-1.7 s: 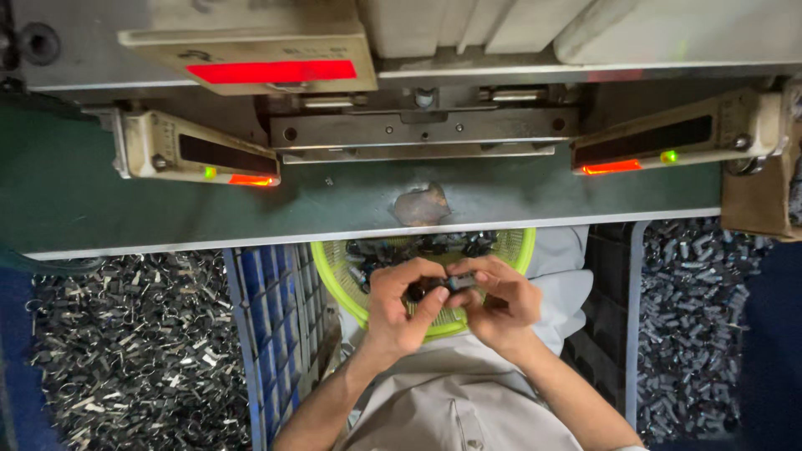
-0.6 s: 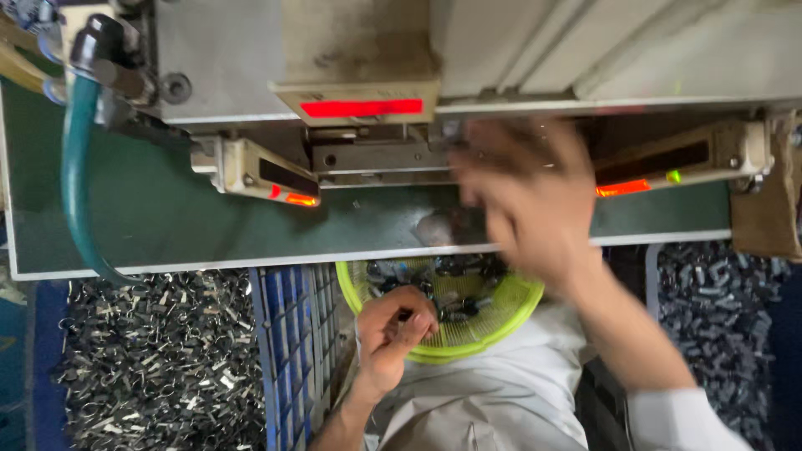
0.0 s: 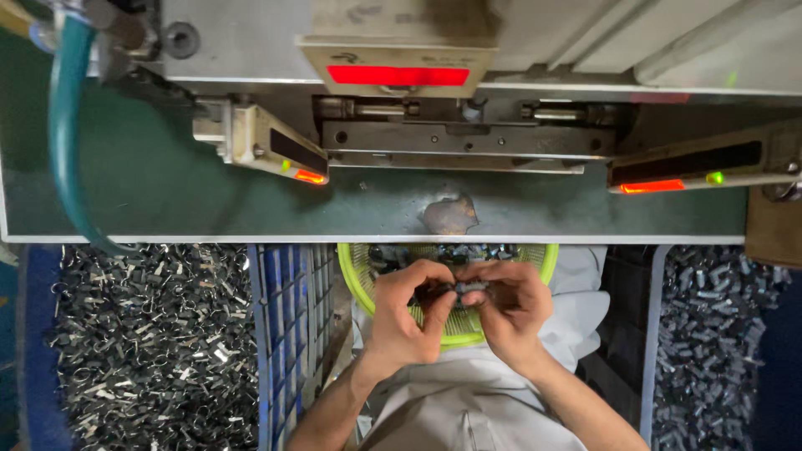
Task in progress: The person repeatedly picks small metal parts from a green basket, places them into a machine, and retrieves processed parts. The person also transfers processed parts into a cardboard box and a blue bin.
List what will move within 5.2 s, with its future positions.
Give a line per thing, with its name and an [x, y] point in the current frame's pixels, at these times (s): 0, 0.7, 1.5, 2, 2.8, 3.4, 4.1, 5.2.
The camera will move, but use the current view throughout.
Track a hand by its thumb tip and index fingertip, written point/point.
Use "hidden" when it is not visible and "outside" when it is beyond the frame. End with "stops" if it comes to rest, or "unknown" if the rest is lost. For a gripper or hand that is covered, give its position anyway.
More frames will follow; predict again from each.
small grey cylindrical part: [467, 288] [471, 124] [452, 97] [442, 115] hidden hidden hidden hidden
small grey cylindrical part: hidden hidden hidden hidden [472, 300] [506, 276] [473, 103] hidden
black metal clip: hidden hidden hidden hidden [442, 296] [442, 333] hidden hidden
left hand: [449, 294]/[446, 284] [437, 319]/[439, 319] [472, 318]/[466, 294] [474, 262]/[496, 245] [456, 307]/[456, 292] [464, 325]/[461, 317] [392, 299]/[418, 306] [240, 353]/[268, 382]
right hand: [471, 290]/[489, 274] [495, 150]/[488, 138] [483, 134]/[464, 106] [585, 265]/[585, 258] [485, 312]/[494, 287] [504, 286]/[515, 270] [492, 94]/[473, 89] [493, 250]/[505, 240]

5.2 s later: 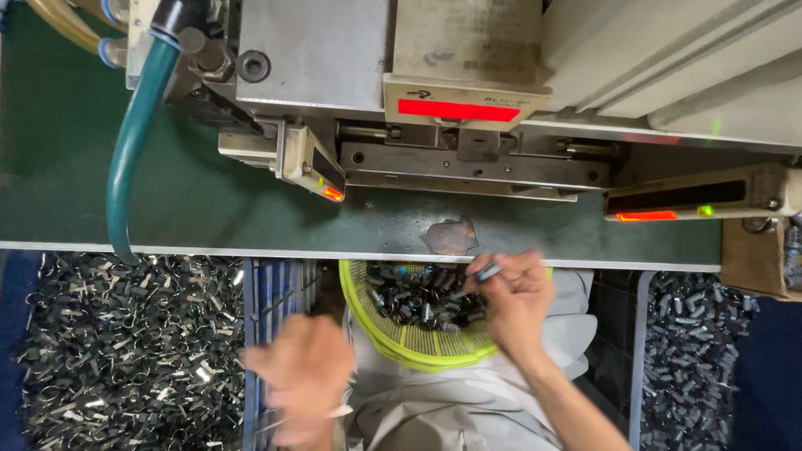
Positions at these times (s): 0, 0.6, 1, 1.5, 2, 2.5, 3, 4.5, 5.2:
small grey cylindrical part: [487, 271] [476, 135] [481, 133] [481, 133] hidden hidden hidden hidden hidden
small grey cylindrical part: hidden hidden hidden hidden [481, 307] [508, 261] [479, 129] hidden hidden
small grey cylindrical part: hidden hidden hidden hidden hidden hidden hidden [482, 285] [462, 135]
left hand: [240, 368]/[267, 400] [403, 309]/[402, 304] [454, 281]/[457, 269] [448, 339]/[471, 329] [466, 320]/[458, 303] [416, 313]/[421, 302] [376, 338]/[412, 343] [251, 422]/[273, 409] [460, 270]/[464, 265]
right hand: [490, 273]/[501, 263] [500, 139]/[492, 143] [521, 254]/[528, 262] [484, 321]/[474, 293] [487, 305]/[509, 292] [505, 261]/[529, 249] [484, 126]/[493, 133] [486, 280]/[502, 277] [502, 176]/[479, 138]

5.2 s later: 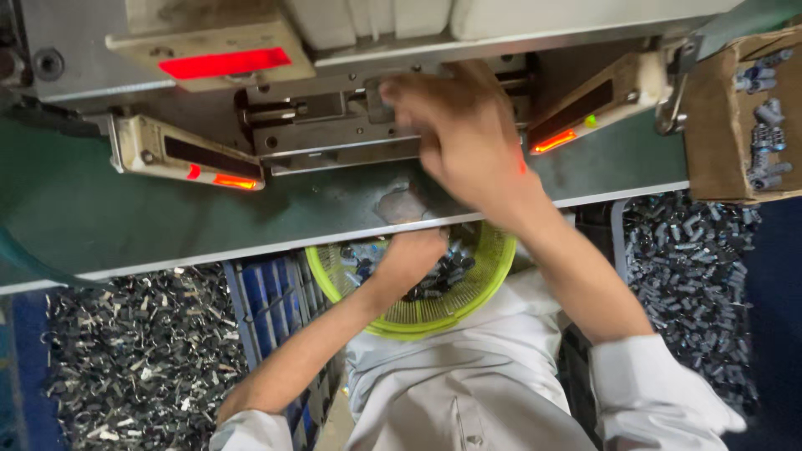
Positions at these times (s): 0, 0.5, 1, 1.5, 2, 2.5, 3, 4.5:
small grey cylindrical part: hidden [450, 279] [476, 252] [392, 91] [395, 102] [395, 102] hidden hidden
small grey cylindrical part: hidden hidden hidden hidden [408, 277] [438, 271] [390, 91] hidden
left hand: [439, 236]/[442, 230] [447, 287]/[439, 266] [419, 299]/[417, 289] [389, 312]/[409, 317] [383, 292]/[384, 287] [421, 305]/[412, 292] [418, 274]/[411, 261] [405, 295]/[405, 277]
right hand: [433, 130]/[394, 94] [473, 279]/[470, 271] [467, 258]/[485, 236] [419, 96]/[400, 86] [415, 277]/[407, 259] [438, 265]/[463, 249] [412, 105]/[400, 95] [427, 309]/[413, 295]

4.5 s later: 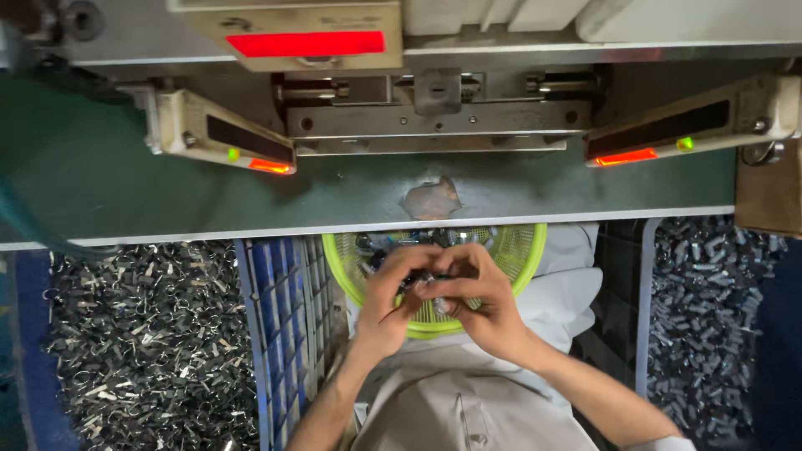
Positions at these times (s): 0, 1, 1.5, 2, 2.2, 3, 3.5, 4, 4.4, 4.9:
small grey cylindrical part: [432, 286] [468, 237] [426, 84] [441, 87] [441, 87] hidden hidden hidden hidden hidden
small grey cylindrical part: hidden hidden hidden [443, 279] [455, 266] [437, 78] [432, 88] [432, 88] hidden hidden
small grey cylindrical part: hidden hidden hidden hidden hidden hidden hidden hidden [463, 265] [484, 227]
left hand: [422, 293]/[424, 273] [403, 290]/[407, 283] [363, 310]/[391, 302] [430, 282]/[416, 265] [433, 276]/[431, 267] [437, 270]/[438, 255] [452, 277]/[450, 271] [430, 296]/[445, 264] [435, 281]/[451, 271] [385, 300]/[396, 288]
right hand: [441, 308]/[429, 293] [470, 244]/[485, 227] [466, 96]/[436, 81] [448, 275]/[449, 264] [461, 272]/[478, 258] [460, 83]/[451, 66] [501, 232]/[482, 221] [475, 276]/[481, 262] [467, 272]/[483, 260] [487, 239]/[487, 211]

